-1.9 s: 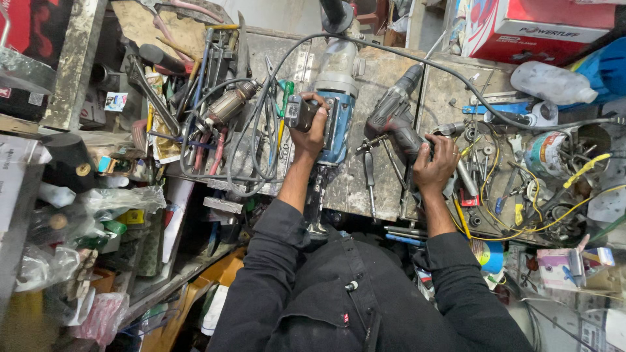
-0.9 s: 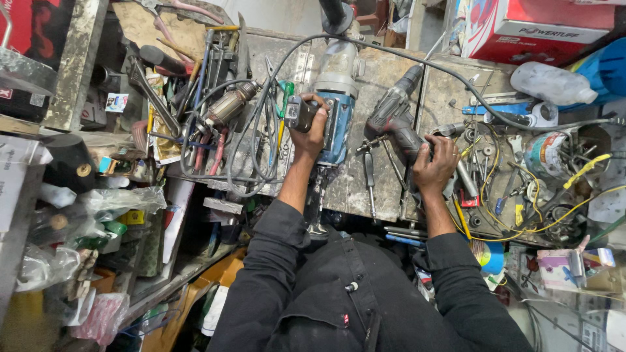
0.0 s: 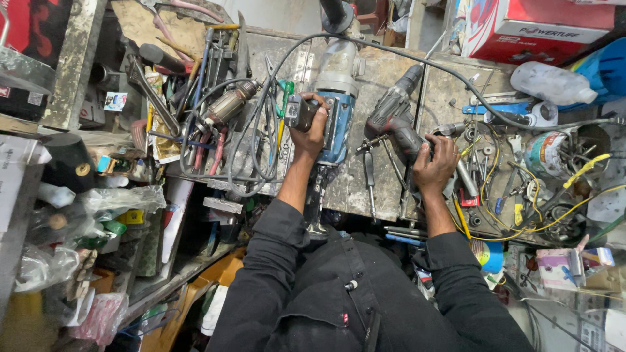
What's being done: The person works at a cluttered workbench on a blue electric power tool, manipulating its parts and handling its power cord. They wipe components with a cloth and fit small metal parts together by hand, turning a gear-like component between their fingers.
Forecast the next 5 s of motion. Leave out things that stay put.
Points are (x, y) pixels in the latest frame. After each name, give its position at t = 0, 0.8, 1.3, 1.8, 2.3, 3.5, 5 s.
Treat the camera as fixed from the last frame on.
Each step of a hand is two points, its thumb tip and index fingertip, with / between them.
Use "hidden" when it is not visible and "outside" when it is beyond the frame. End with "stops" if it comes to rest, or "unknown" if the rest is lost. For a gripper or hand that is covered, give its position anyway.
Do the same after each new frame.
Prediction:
left hand: (322, 111)/(315, 97) (325, 109)/(318, 97) (326, 110)/(321, 100) (328, 117)/(321, 105) (335, 123)/(329, 112) (332, 115)/(328, 108) (320, 120)/(315, 99)
right hand: (423, 145)/(427, 137) (426, 146)/(429, 137) (403, 142)/(420, 124) (339, 147)/(347, 123) (347, 101)/(345, 82) (354, 100)/(355, 81) (362, 58)/(360, 73)

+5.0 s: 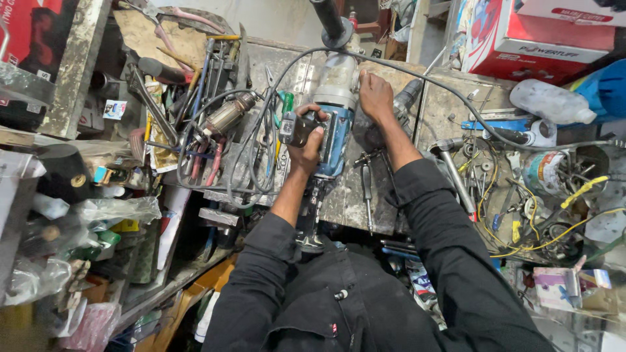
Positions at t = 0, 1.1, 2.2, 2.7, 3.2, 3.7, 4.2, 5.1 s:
left hand: (320, 129)/(315, 109) (301, 128)/(297, 108) (306, 124)/(302, 114) (317, 127)/(312, 109) (323, 126)/(318, 106) (323, 126)/(318, 107) stops

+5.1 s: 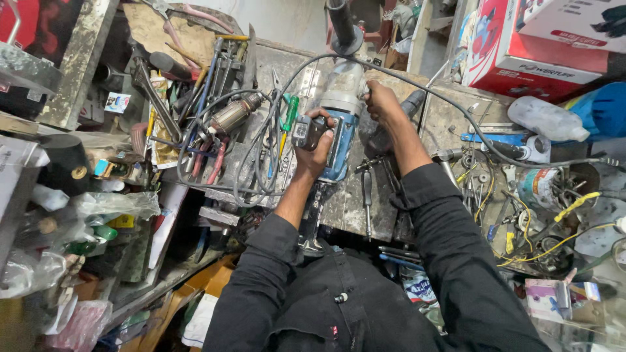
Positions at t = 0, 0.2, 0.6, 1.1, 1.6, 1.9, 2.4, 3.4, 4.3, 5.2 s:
left hand: (329, 133)/(322, 114) (328, 130)/(323, 114) (329, 127)/(324, 114) (328, 122)/(325, 114) (323, 125)/(320, 113) (337, 132)/(333, 116) (333, 128)/(330, 122) (317, 126)/(315, 118) (322, 127)/(318, 117) (331, 131)/(328, 114)
right hand: (366, 74)/(366, 93) (370, 76)/(365, 96) (361, 78)/(362, 76) (360, 79)/(361, 71) (357, 88)/(362, 73) (359, 88)/(364, 74) stops

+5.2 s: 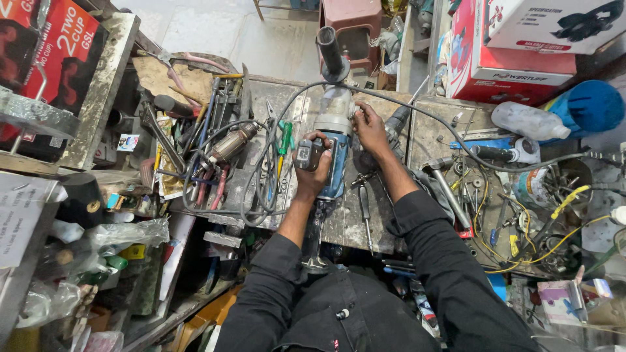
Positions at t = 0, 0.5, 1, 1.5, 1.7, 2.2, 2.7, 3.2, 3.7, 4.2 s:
left hand: (328, 153)/(323, 137) (324, 152)/(319, 135) (325, 151)/(319, 135) (327, 151)/(321, 135) (327, 151)/(321, 135) (326, 152)/(320, 135) (324, 150)/(318, 134) (323, 148)/(319, 133) (330, 139)/(324, 125) (314, 139)/(301, 125)
right hand: (353, 107)/(351, 98) (352, 107)/(350, 98) (353, 108)/(352, 99) (355, 108)/(353, 99) (355, 108)/(354, 99) (354, 107)/(353, 97) (355, 109)/(354, 100) (355, 107)/(354, 97) (409, 154)/(410, 143) (426, 218)/(449, 199)

